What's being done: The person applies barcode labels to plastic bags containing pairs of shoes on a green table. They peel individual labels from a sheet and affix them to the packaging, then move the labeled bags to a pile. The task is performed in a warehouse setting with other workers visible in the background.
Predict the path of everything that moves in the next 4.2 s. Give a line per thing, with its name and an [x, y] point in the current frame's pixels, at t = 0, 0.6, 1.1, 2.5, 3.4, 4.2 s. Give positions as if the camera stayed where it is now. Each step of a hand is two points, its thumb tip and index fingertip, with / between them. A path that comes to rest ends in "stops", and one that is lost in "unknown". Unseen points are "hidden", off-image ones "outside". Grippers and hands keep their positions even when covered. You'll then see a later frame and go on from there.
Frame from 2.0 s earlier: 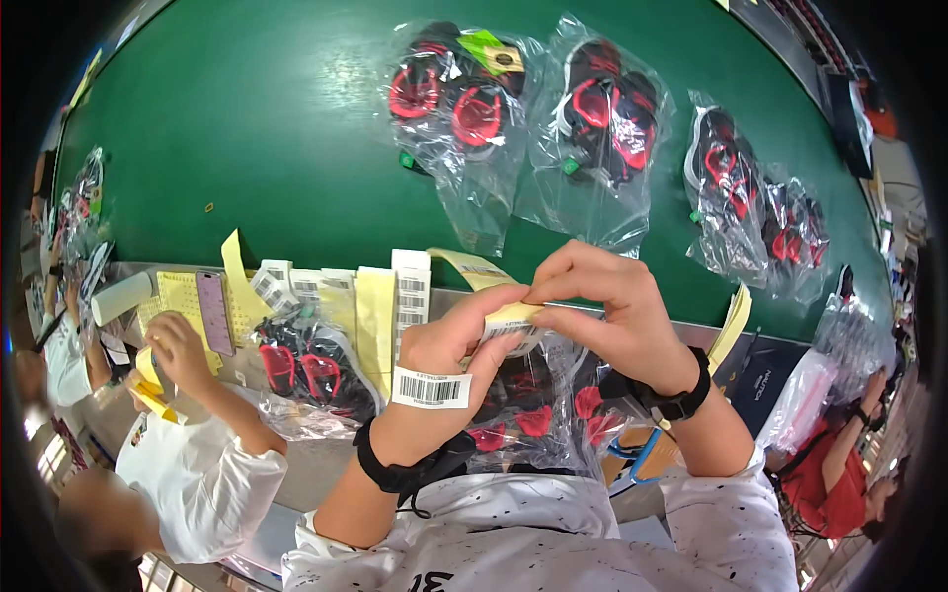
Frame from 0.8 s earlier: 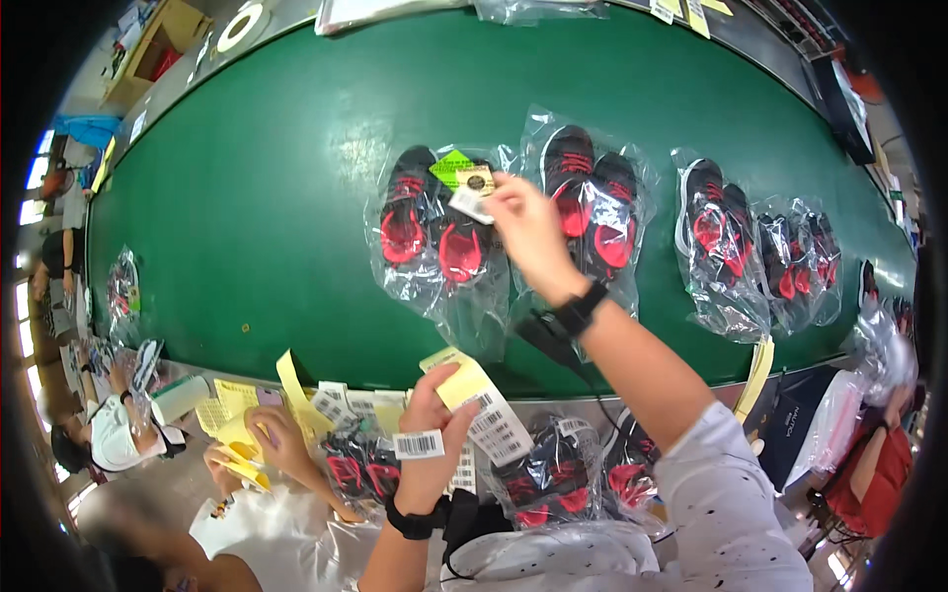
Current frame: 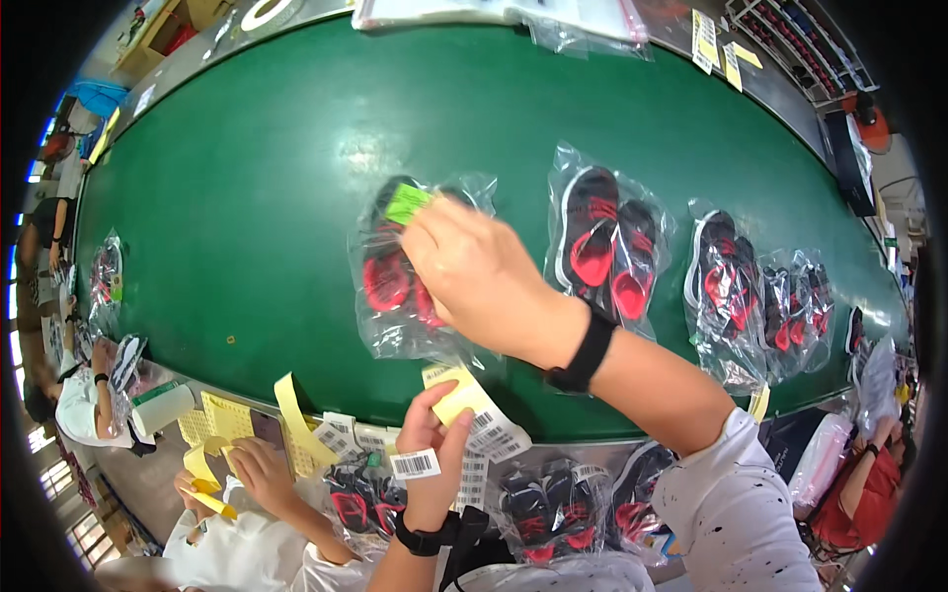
yellow backing strip of barcode labels: [470, 403] [395, 423] [434, 432] [589, 422] [594, 437] [566, 412]
white barcode label: [519, 186] [533, 147] [474, 189] hidden hidden hidden
white barcode label: hidden hidden hidden hidden [596, 442] [600, 167]
white barcode label: hidden [369, 380] [418, 389] [562, 386] hidden hidden
left hand: [470, 411]/[455, 380] [379, 434]/[378, 418] [422, 444]/[419, 426] [590, 445]/[584, 408] [588, 450]/[588, 417] [565, 432]/[543, 381]
right hand: [445, 265]/[434, 249] [544, 150]/[537, 152] [489, 180]/[491, 181] [614, 430]/[616, 395] [619, 437]/[621, 421] [612, 175]/[610, 175]

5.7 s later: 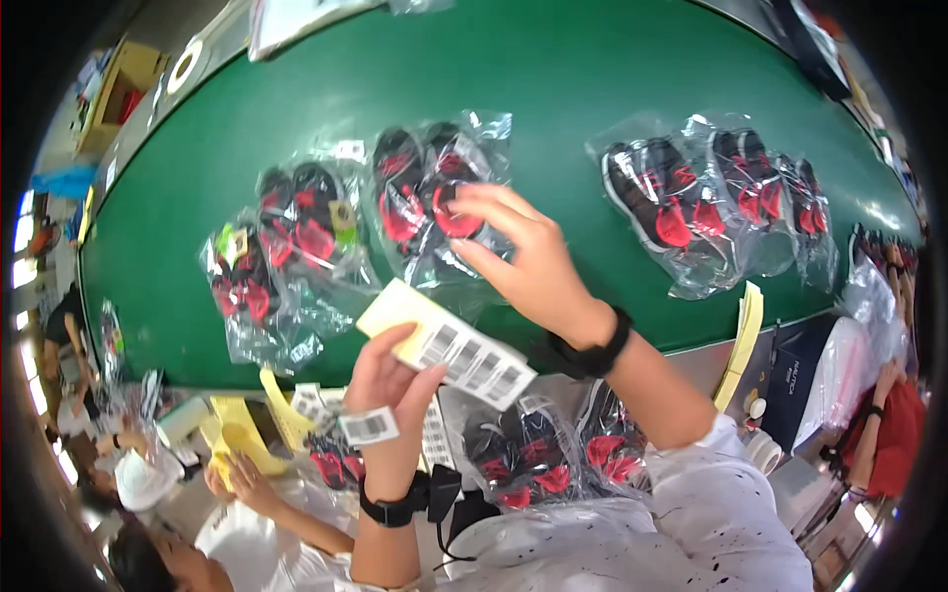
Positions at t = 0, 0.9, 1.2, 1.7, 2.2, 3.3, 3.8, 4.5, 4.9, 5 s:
yellow backing strip of barcode labels: [432, 337] [466, 347] [454, 345] [458, 339] [486, 319] [456, 346] [448, 347] [458, 363] [484, 342] [490, 339]
bagged black and red shoes: [432, 195] [338, 220] stops
bagged black and red shoes: [664, 200] [664, 200] [664, 200] [664, 200] [580, 187] [474, 221] stops
white barcode label: [438, 345] [518, 139] [486, 116] [390, 143] stops
white barcode label: [465, 357] [479, 359] [471, 363] [482, 360] [526, 326] [524, 325] [502, 334] [570, 114] [525, 124] [520, 125]
white barcode label: [486, 370] [494, 374] [486, 375] [492, 371] [522, 361] hidden hidden [476, 380] [506, 364] [512, 361]
white barcode label: [507, 382] [508, 391] [501, 391] [505, 387] [537, 384] hidden hidden [489, 398] [518, 383] [523, 380]
left hand: [430, 371]/[407, 330] [469, 362]/[437, 319] [466, 363]/[432, 318] [472, 362]/[442, 320] [511, 347]/[491, 314] [478, 374]/[476, 362] [472, 375]/[443, 346] [467, 386]/[443, 348] [496, 369]/[471, 326] [502, 365]/[477, 322]
right hand: [460, 251]/[459, 207] [529, 143]/[534, 142] [495, 112]/[501, 115] [576, 123]/[586, 119] [624, 207]/[632, 178] [522, 336]/[513, 330] [499, 343]/[493, 344] [577, 114]/[574, 114] [539, 118]/[534, 116] [533, 119]/[530, 118]

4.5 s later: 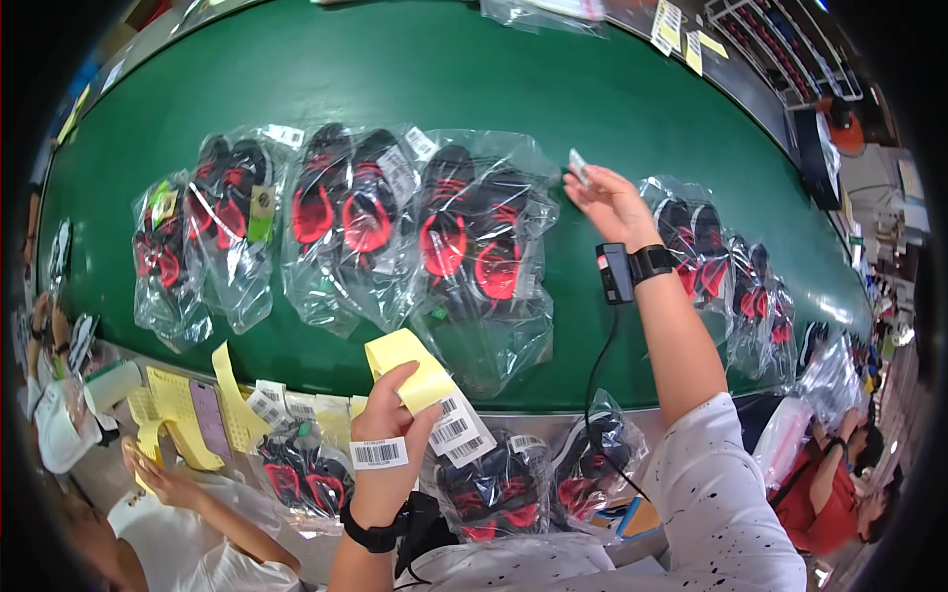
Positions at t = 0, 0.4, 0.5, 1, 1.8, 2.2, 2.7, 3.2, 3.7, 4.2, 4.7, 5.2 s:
yellow backing strip of barcode labels: [427, 388] [460, 371] [467, 368] [485, 376] [530, 378] [529, 372] [518, 366] [525, 350] [524, 352] [512, 359] [523, 360] [544, 373]
white barcode label: [578, 166] [532, 164] [526, 163] [517, 155] stops
white barcode label: [443, 408] [484, 395] [491, 393] [507, 406] [554, 404] [543, 425] [518, 423] [522, 402] [556, 377] [620, 161] [583, 162] [503, 150]
white barcode label: [453, 429] [488, 418] [495, 416] [512, 428] [547, 430] hidden hidden hidden hidden [529, 392] [535, 389] [557, 406]
left hand: [432, 413]/[412, 369] [468, 400]/[450, 352] [475, 398]/[457, 349] [492, 411]/[474, 359] [531, 406]/[521, 365] [543, 410]/[537, 381] [535, 398]/[526, 373] [545, 378]/[539, 358] [540, 398]/[525, 345] [520, 393]/[505, 340] [530, 395]/[517, 341] [552, 412]/[538, 357]
right hand: [590, 168]/[586, 167] [553, 161]/[548, 158] [547, 161]/[543, 160] [603, 179]/[614, 157] [580, 394]/[581, 356] [565, 393]/[560, 374] [555, 379]/[554, 366] [563, 363]/[567, 355] [566, 370]/[575, 364] [608, 157]/[605, 160] [565, 158]/[567, 161] [592, 163]/[606, 157]

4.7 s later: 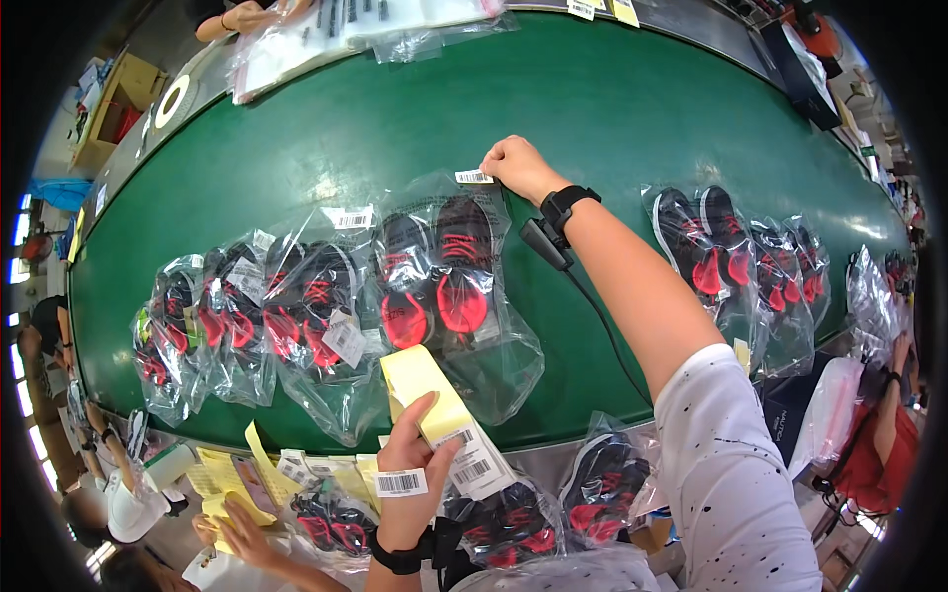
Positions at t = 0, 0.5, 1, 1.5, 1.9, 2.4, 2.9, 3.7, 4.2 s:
yellow backing strip of barcode labels: [440, 414] [458, 426] [410, 424] [366, 435] [376, 450] [416, 445] [453, 424] [467, 412] [465, 419]
bagged black and red shoes: [704, 249] [704, 249] [668, 238] [461, 270] stops
white barcode label: [474, 176] [383, 211] stops
white barcode label: [458, 441] [478, 456] [448, 444] [419, 431] [410, 458] [421, 458] [539, 195] [461, 391] [455, 410]
left hand: [455, 447]/[430, 397] [475, 464]/[449, 412] [437, 452]/[409, 422] [393, 468]/[368, 436] [398, 481]/[378, 452] [437, 472]/[409, 434] [459, 449]/[429, 405] [470, 431]/[452, 394] [467, 425]/[452, 398]
right hand: [476, 171]/[481, 172] [508, 164]/[525, 149] [691, 228]/[697, 200] [418, 444]/[393, 426] [408, 465]/[393, 446] [447, 457]/[446, 451] [575, 197]/[571, 199] [477, 362]/[482, 367] [472, 387]/[476, 388]

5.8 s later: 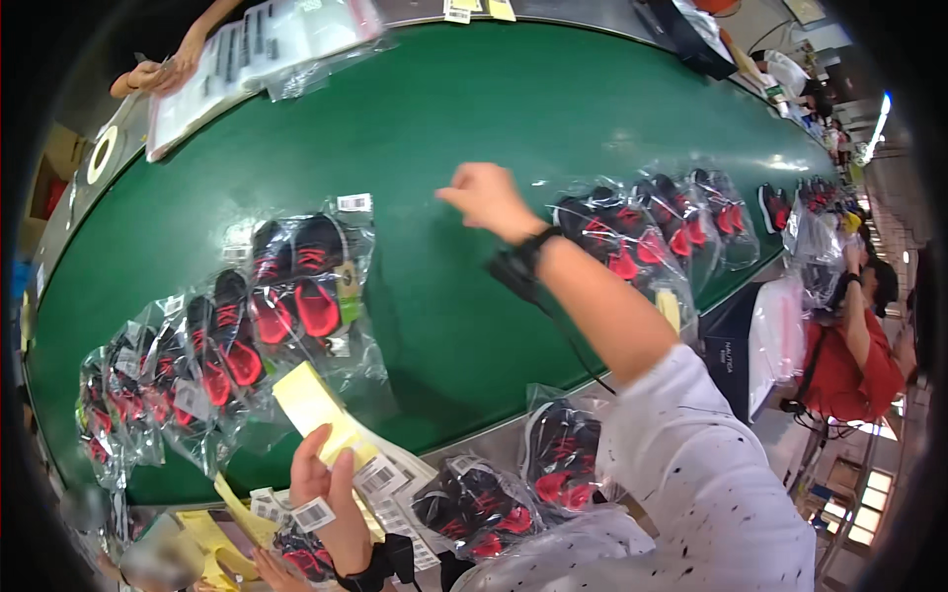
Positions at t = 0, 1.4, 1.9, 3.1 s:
yellow backing strip of barcode labels: [344, 437] [464, 424] [437, 405] [468, 408]
white barcode label: hidden [444, 402] [450, 419] [547, 163]
left hand: [350, 458]/[328, 427] [439, 420]/[408, 385] [452, 427]/[424, 386] [472, 413]/[439, 376]
right hand: [454, 193]/[467, 194] [504, 465]/[480, 452] [469, 412]/[456, 373] [544, 209]/[552, 179]

